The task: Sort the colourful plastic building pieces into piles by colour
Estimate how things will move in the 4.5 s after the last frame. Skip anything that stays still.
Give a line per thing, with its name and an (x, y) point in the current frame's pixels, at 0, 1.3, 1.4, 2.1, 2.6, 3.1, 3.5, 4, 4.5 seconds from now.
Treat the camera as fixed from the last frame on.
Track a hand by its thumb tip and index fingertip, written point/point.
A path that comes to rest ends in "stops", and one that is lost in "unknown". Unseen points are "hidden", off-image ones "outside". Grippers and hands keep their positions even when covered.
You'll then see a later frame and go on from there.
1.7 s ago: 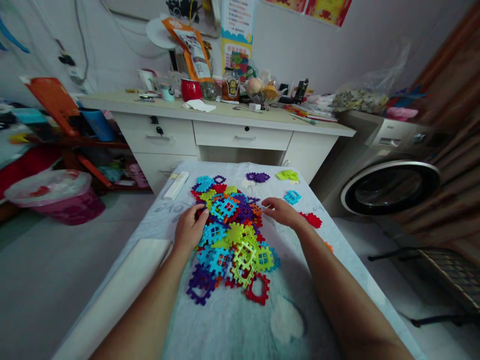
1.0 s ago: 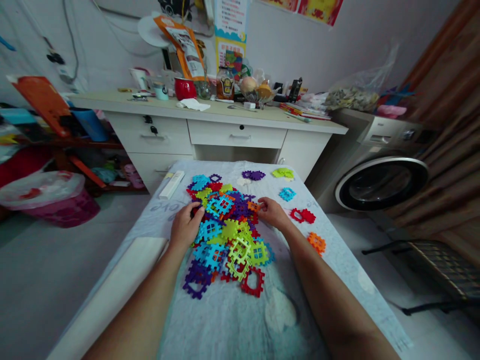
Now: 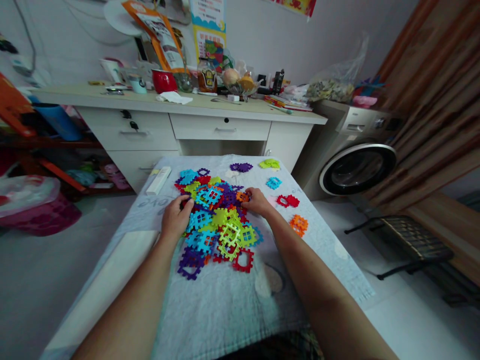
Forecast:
orange plastic building piece: (244, 197) (302, 222) (302, 224) stops
lime green window building piece: (247, 236) (247, 236) (247, 236) (248, 236) (256, 215) (255, 217) (262, 185) (268, 162) (267, 162)
right hand: (243, 205)/(245, 195) (299, 231)/(297, 218) (299, 232)/(297, 220) (253, 236)/(249, 231) (261, 211)/(264, 209) (261, 227)/(255, 212) (263, 192)/(264, 186) (273, 169)/(273, 167) (277, 171)/(277, 167)

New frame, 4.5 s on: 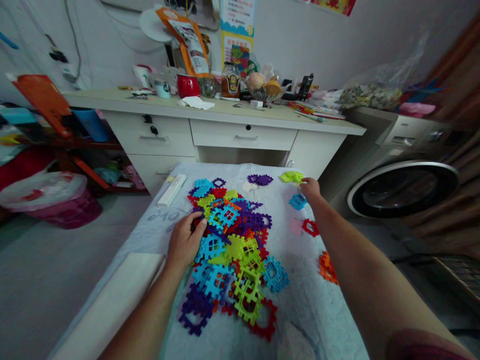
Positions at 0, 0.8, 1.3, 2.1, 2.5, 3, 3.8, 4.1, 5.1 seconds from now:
purple plastic building piece: (262, 220) (255, 217) (265, 199) (262, 201) (256, 178) (253, 178) (258, 179) (258, 179) hidden
purple openwork building piece: hidden hidden hidden hidden (256, 205) (256, 205) (257, 203) (259, 195) (253, 185)
right hand: (302, 187)/(301, 182) (250, 221)/(249, 215) (272, 201)/(270, 198) (262, 207)/(265, 198) (259, 185)/(258, 180) (259, 183)/(257, 180) (263, 210)/(262, 208) (267, 202)/(265, 203) (261, 193)/(255, 191)

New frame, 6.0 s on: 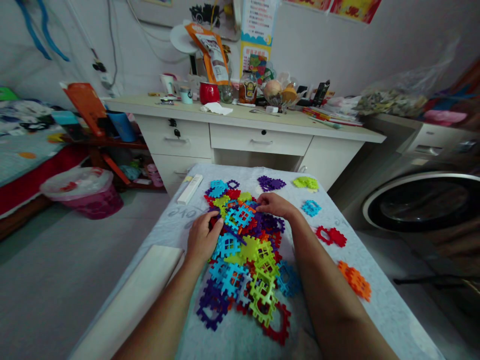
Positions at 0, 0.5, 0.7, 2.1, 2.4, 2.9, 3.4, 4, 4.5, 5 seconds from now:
solid purple building piece: (254, 206) (258, 208) (259, 207) (274, 186) (275, 186) (269, 183) stops
light blue building piece: hidden hidden hidden (258, 199) (258, 199) (258, 199) (259, 200) (308, 196) (313, 202) (320, 209)
right hand: (257, 211)/(258, 207) (262, 205)/(264, 203) (264, 204)/(266, 202) (273, 191)/(271, 187) (277, 196)/(275, 190) (267, 197)/(265, 192) (265, 205)/(256, 198) (312, 198)/(309, 192) unknown

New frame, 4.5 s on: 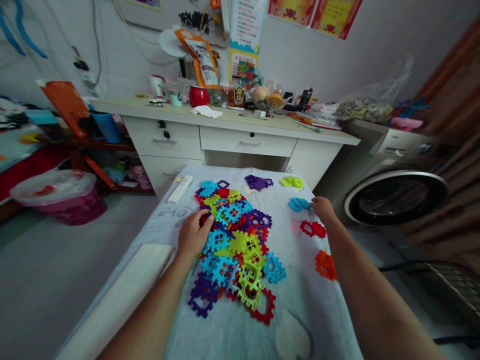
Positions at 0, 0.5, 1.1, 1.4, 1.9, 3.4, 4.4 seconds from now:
light blue window building piece: (234, 212) (234, 212) (233, 215) (237, 210) (286, 193) (299, 203) (299, 203)
purple window building piece: (256, 216) (256, 216) (256, 216) (256, 216) (256, 216) (256, 216) (262, 207)

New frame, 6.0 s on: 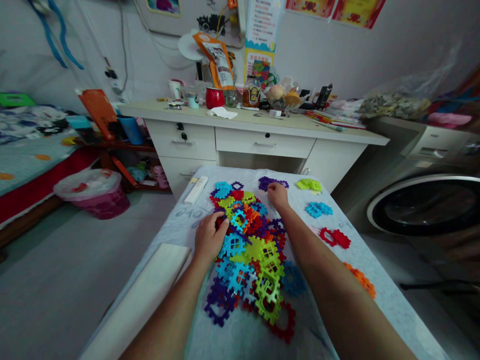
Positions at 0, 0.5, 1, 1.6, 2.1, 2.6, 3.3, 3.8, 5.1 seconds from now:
purple frame building piece: (237, 186) (237, 186) (244, 187) (252, 192) (251, 194) (254, 195) (281, 184) (282, 185) hidden
right hand: (271, 190)/(267, 187) (239, 188)/(235, 189) (250, 193)/(244, 192) (259, 200)/(252, 200) (258, 201)/(252, 199) (260, 202)/(255, 201) (287, 190)/(283, 187) (279, 199)/(276, 195) (280, 198)/(283, 196)

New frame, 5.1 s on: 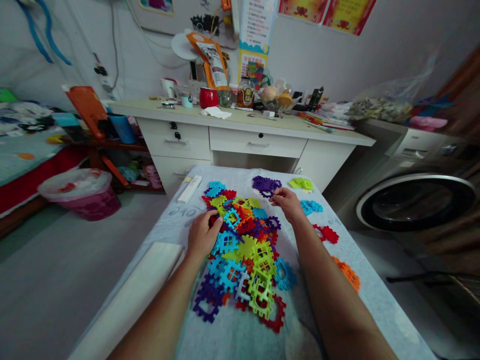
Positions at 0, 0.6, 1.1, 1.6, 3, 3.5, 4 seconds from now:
purple plastic building piece: (271, 196) (265, 180) stops
lime green building piece: (253, 203) (253, 203) (253, 203) (253, 201) (298, 183) stops
right hand: (272, 196)/(275, 194) (271, 181)/(266, 179) (261, 193)/(258, 189) (256, 203)/(254, 202) (302, 187)/(301, 181) (275, 209)/(271, 206) (280, 231)/(273, 221)

